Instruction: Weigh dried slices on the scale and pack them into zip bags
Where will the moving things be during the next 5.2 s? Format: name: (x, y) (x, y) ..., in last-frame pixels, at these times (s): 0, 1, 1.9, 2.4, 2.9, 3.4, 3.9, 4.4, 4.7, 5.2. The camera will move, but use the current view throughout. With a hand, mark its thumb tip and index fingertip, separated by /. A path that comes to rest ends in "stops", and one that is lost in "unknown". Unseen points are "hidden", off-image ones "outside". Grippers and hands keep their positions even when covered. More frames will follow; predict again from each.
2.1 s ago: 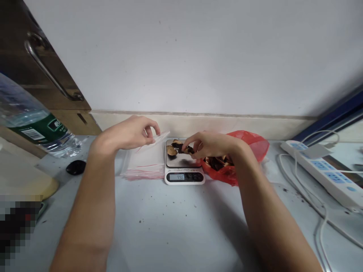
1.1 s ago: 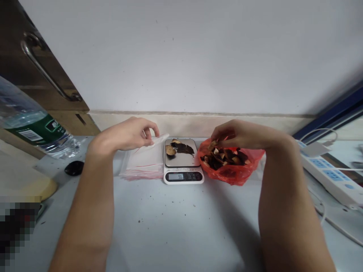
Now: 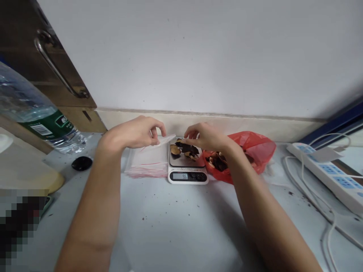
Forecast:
clear zip bag: (151, 153) (152, 152) (152, 153) (156, 148) (158, 144) (173, 137) (161, 147) (163, 148) (160, 147) (148, 152)
bunch of dried slices: (185, 151) (185, 151) (185, 151) (185, 151) (185, 151) (185, 151) (188, 148) (183, 142) (163, 149) (139, 155)
dark dried slice: (181, 144) (195, 133) (204, 139) hidden hidden hidden hidden hidden hidden hidden
left hand: (155, 142)/(162, 140) (154, 141)/(161, 140) (156, 142)/(161, 140) (165, 135)/(162, 128) (166, 127)/(162, 118) (184, 150)/(188, 111) (164, 158)/(171, 136) (174, 163)/(176, 139) (175, 156)/(174, 133) (159, 156)/(163, 136)
right hand: (182, 144)/(182, 143) (194, 132)/(190, 131) (204, 135)/(201, 136) (193, 133)/(181, 131) (173, 128)/(177, 137) (175, 124)/(186, 130) (193, 156)/(182, 147) (185, 146)/(181, 140) (179, 132)/(175, 128) (185, 148)/(180, 151)

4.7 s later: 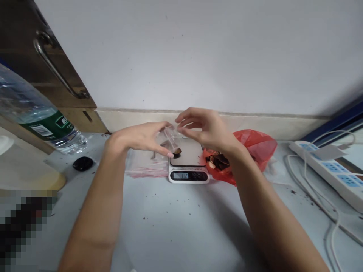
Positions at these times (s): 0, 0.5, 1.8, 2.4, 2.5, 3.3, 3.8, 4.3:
clear zip bag: (161, 147) (148, 151) (180, 134) (181, 142) (182, 142) (185, 138) (262, 135) (280, 168)
bunch of dried slices: (163, 148) (140, 155) (176, 148) (178, 153) (178, 153) (179, 152) hidden hidden
left hand: (176, 155)/(174, 132) (160, 156)/(164, 136) (182, 117)/(172, 124) (187, 124)/(187, 135) (189, 124)/(188, 134) (170, 115)/(170, 125) (279, 112)/(277, 128) (238, 159)/(230, 170)
right hand: (179, 131)/(175, 127) (186, 147)/(181, 150) (189, 134)/(209, 125) (181, 131)/(193, 134) (181, 132)/(195, 135) (205, 128)/(213, 132) (239, 141)/(225, 143) (271, 181)/(258, 161)

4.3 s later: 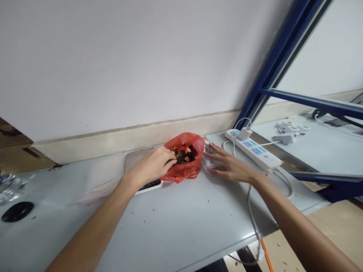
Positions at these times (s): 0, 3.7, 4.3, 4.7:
clear zip bag: (212, 157) hidden (180, 160) (180, 160)
left hand: (174, 160)/(172, 172) (151, 157)/(154, 153) (145, 156)/(149, 153) (143, 157)/(148, 153)

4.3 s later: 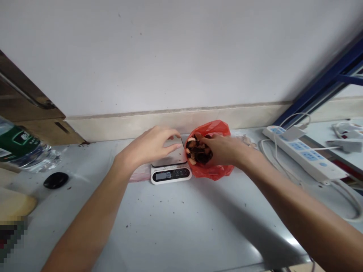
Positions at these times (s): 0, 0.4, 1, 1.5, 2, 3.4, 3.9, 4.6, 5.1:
bunch of dried slices: hidden (212, 143) (189, 118) (161, 146) (162, 149) (162, 153) stops
left hand: (179, 143)/(179, 140) (177, 144)/(178, 140) (158, 146)/(159, 139) (152, 158)/(150, 153) (153, 156)/(152, 149) (154, 155)/(152, 146) (152, 155)/(152, 145) (144, 160)/(144, 155) (126, 161)/(133, 161)
right hand: (208, 155)/(198, 144) (216, 151)/(205, 147) (191, 126)/(187, 118) (166, 144)/(162, 139) (170, 144)/(165, 142) (176, 136)/(171, 131) (178, 139)/(177, 136) (192, 139)/(187, 142) (198, 145)/(194, 146)

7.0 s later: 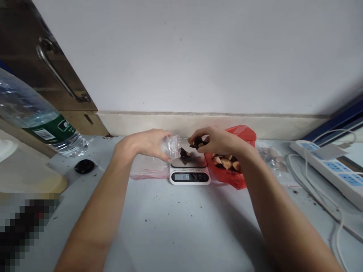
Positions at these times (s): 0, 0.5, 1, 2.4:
clear zip bag: (163, 149) (163, 146) (154, 153) (187, 151)
bunch of dried slices: (196, 144) (171, 142) (147, 158) (187, 160)
left hand: (172, 163)/(173, 139) (180, 156)/(181, 137) (168, 158)/(173, 143) (188, 129)/(186, 136)
right hand: (202, 150)/(189, 146) (189, 143)/(178, 126) (191, 146)/(187, 148) (183, 132)/(199, 140)

